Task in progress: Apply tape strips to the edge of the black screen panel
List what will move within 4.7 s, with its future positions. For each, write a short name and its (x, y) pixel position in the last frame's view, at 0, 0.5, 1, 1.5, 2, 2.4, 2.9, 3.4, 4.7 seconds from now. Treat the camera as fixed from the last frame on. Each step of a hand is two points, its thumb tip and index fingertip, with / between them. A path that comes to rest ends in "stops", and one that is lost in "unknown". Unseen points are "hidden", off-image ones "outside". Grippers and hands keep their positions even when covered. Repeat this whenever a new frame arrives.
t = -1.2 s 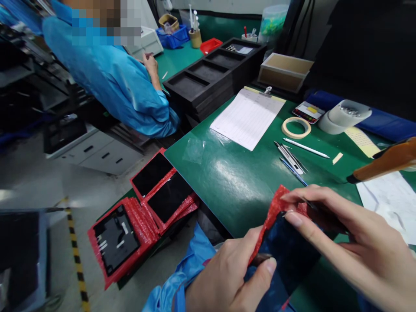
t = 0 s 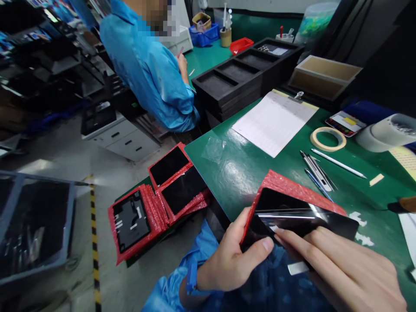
black screen panel with red bubble wrap: (296, 256) (274, 249) (259, 230) (263, 230) (264, 235) (242, 250) (261, 271) (269, 290) (288, 299)
thin black scraper knife: hidden hidden (246, 225) (245, 227) (261, 232) (335, 231) (333, 237) stops
small white wiping cloth: hidden hidden hidden hidden hidden outside outside (362, 286) (332, 266)
left hand: (276, 238)/(274, 208) (261, 220)/(256, 196) (252, 210)/(247, 196) (257, 217)/(251, 199) (259, 221)/(253, 204) (236, 218)/(224, 188) (247, 250)/(249, 217) (264, 282)/(273, 245) (281, 290)/(286, 246)
right hand: (312, 251)/(276, 229) (285, 241)/(266, 222) (262, 230)/(254, 214) (267, 240)/(257, 222) (274, 244)/(262, 225) (320, 237)/(315, 228) outside (371, 273)/(358, 273) (333, 265)/(325, 270)

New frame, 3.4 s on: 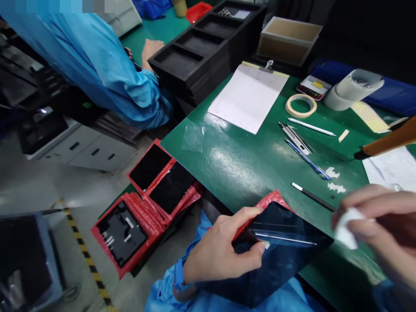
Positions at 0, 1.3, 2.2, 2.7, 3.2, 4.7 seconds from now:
black screen panel with red bubble wrap: (270, 253) (287, 255) (300, 264) (298, 255) (305, 262) hidden
small white wiping cloth: (348, 227) (321, 218) (341, 208) (351, 204) (333, 181) (303, 180)
left hand: (264, 248)/(268, 214) (280, 249)/(279, 211) (287, 251)/(288, 217) (283, 248)/(283, 213) (287, 254)/(289, 221) unknown
right hand: (353, 213)/(341, 216) (321, 217)/(315, 222) unknown

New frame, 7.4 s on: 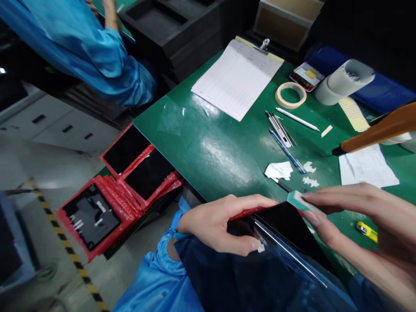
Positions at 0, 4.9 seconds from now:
black screen panel with red bubble wrap: (270, 264) (291, 259)
left hand: (266, 253)/(289, 213) (272, 278)/(308, 236)

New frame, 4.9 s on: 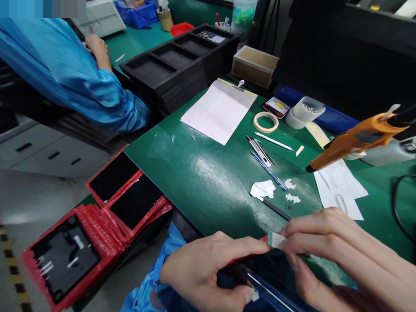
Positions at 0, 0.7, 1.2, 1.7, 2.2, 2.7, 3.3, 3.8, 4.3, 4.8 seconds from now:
black screen panel with red bubble wrap: (270, 282) (278, 283) (275, 284) (275, 283) (273, 283) (271, 282) (265, 280) (265, 282) (258, 277) (252, 274)
green and white sanding block: hidden hidden hidden (277, 245) (281, 243) (294, 239) (293, 239) (271, 237) (276, 232) (267, 226)
left hand: (255, 306)/(282, 254) (259, 307)/(286, 255) (255, 307)/(281, 254) (255, 301)/(282, 254) (253, 299)/(279, 255) (250, 294)/(276, 245) (247, 293)/(271, 241) (250, 298)/(271, 246) (244, 285)/(264, 232) (243, 282)/(262, 227)

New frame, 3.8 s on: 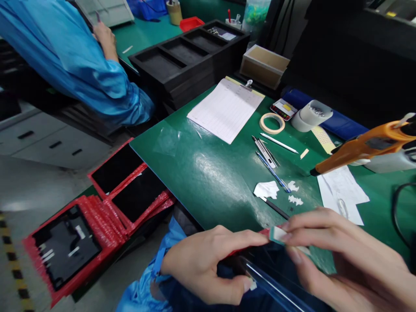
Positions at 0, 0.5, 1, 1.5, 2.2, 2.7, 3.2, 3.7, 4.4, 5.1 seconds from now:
black screen panel with red bubble wrap: (270, 279) (264, 274) (258, 271) (260, 274) (262, 276) (262, 275) (262, 278) (267, 283) (266, 285) (265, 286)
green and white sanding block: (280, 236) (286, 231) (276, 225) (277, 228) (296, 234) (290, 233) (290, 237) (296, 238) (297, 234) (303, 236)
left hand: (255, 293)/(276, 245) (250, 281)/(270, 231) (248, 279)/(268, 226) (249, 282)/(273, 233) (249, 282)/(272, 233) (249, 283)/(272, 234) (250, 287)/(275, 237) (252, 292)/(279, 243) (255, 297)/(279, 243) (251, 300)/(283, 248)
right hand: (293, 238)/(291, 248) (295, 237)/(292, 239) (277, 235)/(278, 234) (280, 234)/(281, 236) (295, 231)/(298, 240) (291, 228)/(290, 238) (295, 229)/(296, 243) (308, 239)/(305, 250) (304, 238)/(301, 243) (310, 249)/(306, 247)

